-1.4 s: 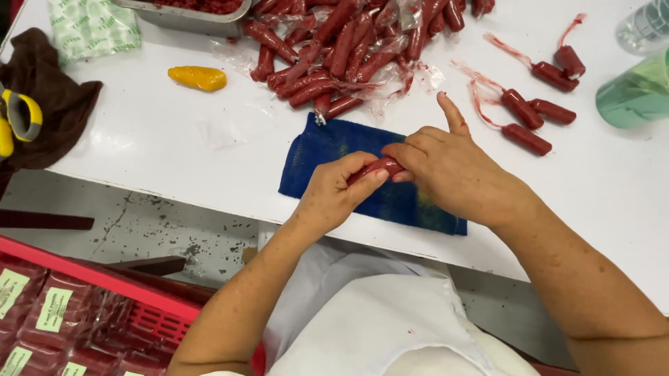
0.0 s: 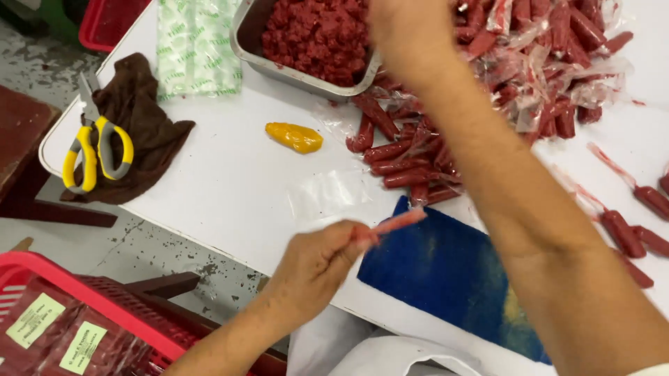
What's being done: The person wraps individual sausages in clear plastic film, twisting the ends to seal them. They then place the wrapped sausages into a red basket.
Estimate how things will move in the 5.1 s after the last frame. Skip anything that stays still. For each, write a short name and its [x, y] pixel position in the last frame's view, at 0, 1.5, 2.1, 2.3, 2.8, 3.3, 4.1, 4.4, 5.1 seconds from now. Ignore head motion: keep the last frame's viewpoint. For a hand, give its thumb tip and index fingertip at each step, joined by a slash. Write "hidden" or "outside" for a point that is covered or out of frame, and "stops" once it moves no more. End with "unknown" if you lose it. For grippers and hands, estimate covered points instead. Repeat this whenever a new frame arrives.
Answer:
red sausage in clear film: [350, 240] [456, 313] [497, 313] [485, 302] [479, 325] [602, 182] stops
red sausage in clear film: [408, 178] [408, 178] [408, 178] [408, 178] [408, 178] [430, 176] [412, 284] [480, 334] [513, 360]
left hand: [367, 242]/[371, 250] [505, 333]/[505, 359] [535, 369]/[515, 319] [514, 347]/[495, 319] [502, 265]/[494, 261] [447, 182]/[433, 183] [437, 278]/[434, 280] [489, 314]/[497, 334] [546, 262]/[537, 310]
right hand: [395, 6]/[386, 21] [513, 310]/[515, 309] [516, 333]/[506, 332] [501, 317]/[502, 304] [486, 313]/[468, 311] [561, 267]/[589, 232] [614, 299]/[636, 234] [559, 298]/[520, 296] [516, 311]/[499, 321]

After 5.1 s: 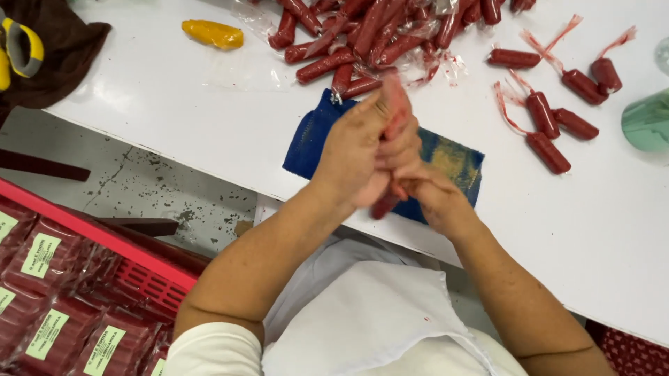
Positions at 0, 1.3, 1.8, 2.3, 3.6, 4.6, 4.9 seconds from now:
red sausage in clear film: [388, 196] [365, 181] [426, 171] [426, 178] [417, 179] [638, 108] [638, 108]
red sausage in clear film: [324, 65] [324, 65] [324, 65] [324, 65] [324, 65] [339, 74] [359, 156]
left hand: [388, 77]/[392, 133] [391, 180]/[391, 204] [420, 171]/[410, 191] [434, 193]/[406, 180] [415, 127]/[418, 135] [352, 83]/[331, 81] [339, 184]/[337, 173]
right hand: [407, 167]/[395, 182] [396, 169]/[394, 167] [435, 181]/[430, 184] [431, 192]/[411, 181] [401, 142]/[389, 151] [449, 174]/[437, 167] [400, 117]/[363, 111]

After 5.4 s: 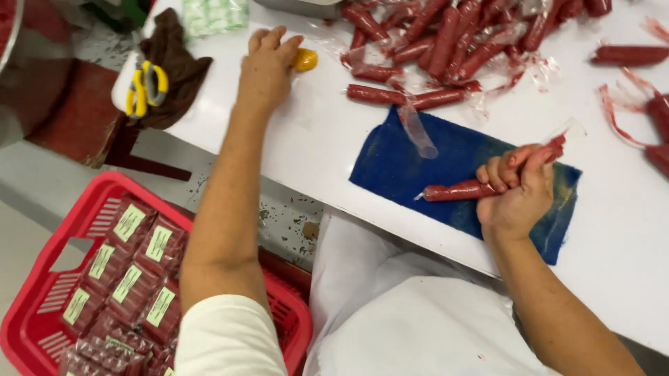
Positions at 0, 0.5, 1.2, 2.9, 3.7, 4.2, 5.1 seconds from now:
red sausage in clear film: [476, 188] [479, 188] [491, 178] [306, 143] [371, 175] [480, 218] [482, 167]
small yellow tool: [299, 60] [389, 192] [333, 82] [270, 22] stops
left hand: [293, 66]/[299, 38] [394, 202]/[380, 175] [473, 170]/[456, 111] [335, 140]/[347, 146] [381, 171]/[392, 165] [445, 266]/[445, 279] [480, 202]/[476, 218]
right hand: [546, 145]/[515, 168] [553, 146]/[517, 164] [555, 137]/[531, 152] unknown

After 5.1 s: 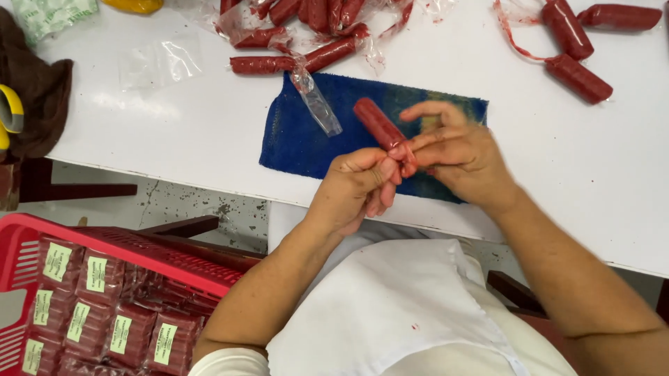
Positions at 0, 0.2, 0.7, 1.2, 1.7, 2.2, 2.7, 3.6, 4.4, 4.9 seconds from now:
red sausage in clear film: [379, 125] [428, 138] [433, 157] [450, 137] [442, 121] [432, 119] [434, 119] [585, 7] stops
red sausage in clear film: [262, 65] [262, 65] [262, 65] [262, 65] [262, 65] [262, 65] [262, 65] [259, 76] [342, 171] [372, 168]
left hand: [393, 161]/[393, 179] [401, 158]/[398, 176] [442, 165]/[417, 147] [439, 111]/[431, 112] [437, 105]/[441, 93] [431, 19]/[430, 23] [471, 70]/[468, 87] [310, 119]/[301, 119] [349, 189]/[347, 167] [367, 181]/[379, 167]
right hand: [415, 160]/[402, 163] [430, 161]/[407, 170] [425, 158]/[427, 137] [433, 125]/[444, 119] [436, 112]/[435, 102] [437, 82]/[417, 94] [458, 87]/[443, 107] [350, 156]/[345, 109] [392, 157]/[366, 124] [436, 172]/[426, 122]

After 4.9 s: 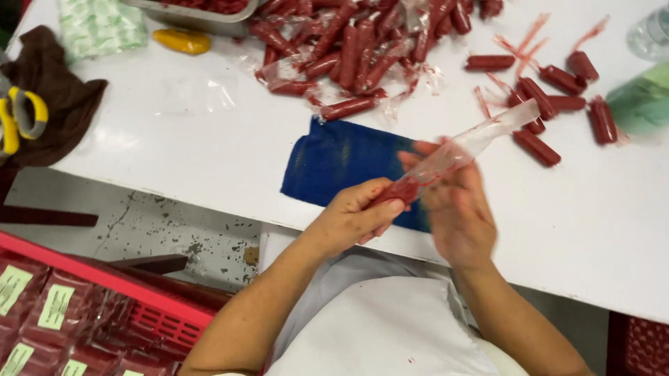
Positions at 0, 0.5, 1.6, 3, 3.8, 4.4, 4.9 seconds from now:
red sausage in clear film: [392, 196] [417, 200] [370, 220] [441, 187] [424, 181] [581, 138] [586, 124]
red sausage in clear film: [292, 88] [292, 88] [292, 88] [292, 88] [292, 88] [293, 84] [343, 138]
left hand: [397, 203]/[406, 192] [420, 141]/[415, 186] [396, 222]/[399, 238] [437, 186]/[441, 174] [397, 153]/[402, 142] [295, 88]/[309, 62] [351, 135]/[354, 139]
right hand: [463, 194]/[451, 157] [423, 201]/[404, 203] [397, 204]/[398, 198] [418, 184]/[442, 169] [404, 166]/[390, 174] [556, 121]/[548, 124] [384, 177]/[375, 137]

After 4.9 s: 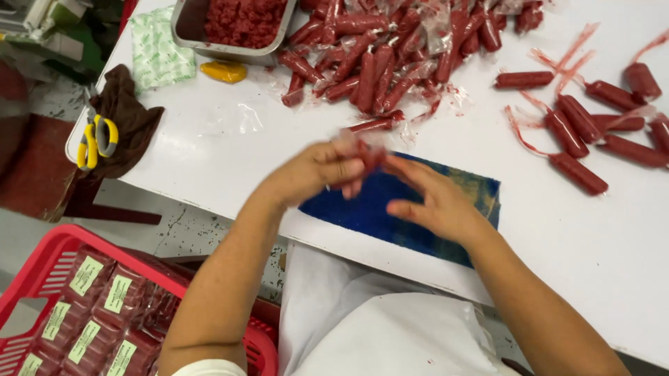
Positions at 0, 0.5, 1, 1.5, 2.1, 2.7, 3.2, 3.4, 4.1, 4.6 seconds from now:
red sausage in clear film: [358, 163] [387, 201] [418, 217] [392, 272] [389, 276] [419, 211] [403, 221] [411, 219] [428, 230] [571, 165]
left hand: [362, 162]/[366, 165] [384, 172]/[401, 155] [287, 187]/[316, 170] [375, 274]/[373, 272] [388, 239]/[387, 238] [408, 206]/[399, 231] [419, 244]/[397, 218] [407, 217]/[384, 209] [431, 226]/[441, 228] [346, 95]/[376, 85]
right hand: [390, 205]/[385, 164] [387, 190]/[375, 186] [409, 225]/[389, 216] [402, 277]/[393, 289] [428, 267]/[425, 263] [428, 221]/[418, 223] [429, 230]/[401, 232] [411, 227]/[391, 205] [411, 212]/[412, 207] [525, 163]/[556, 120]

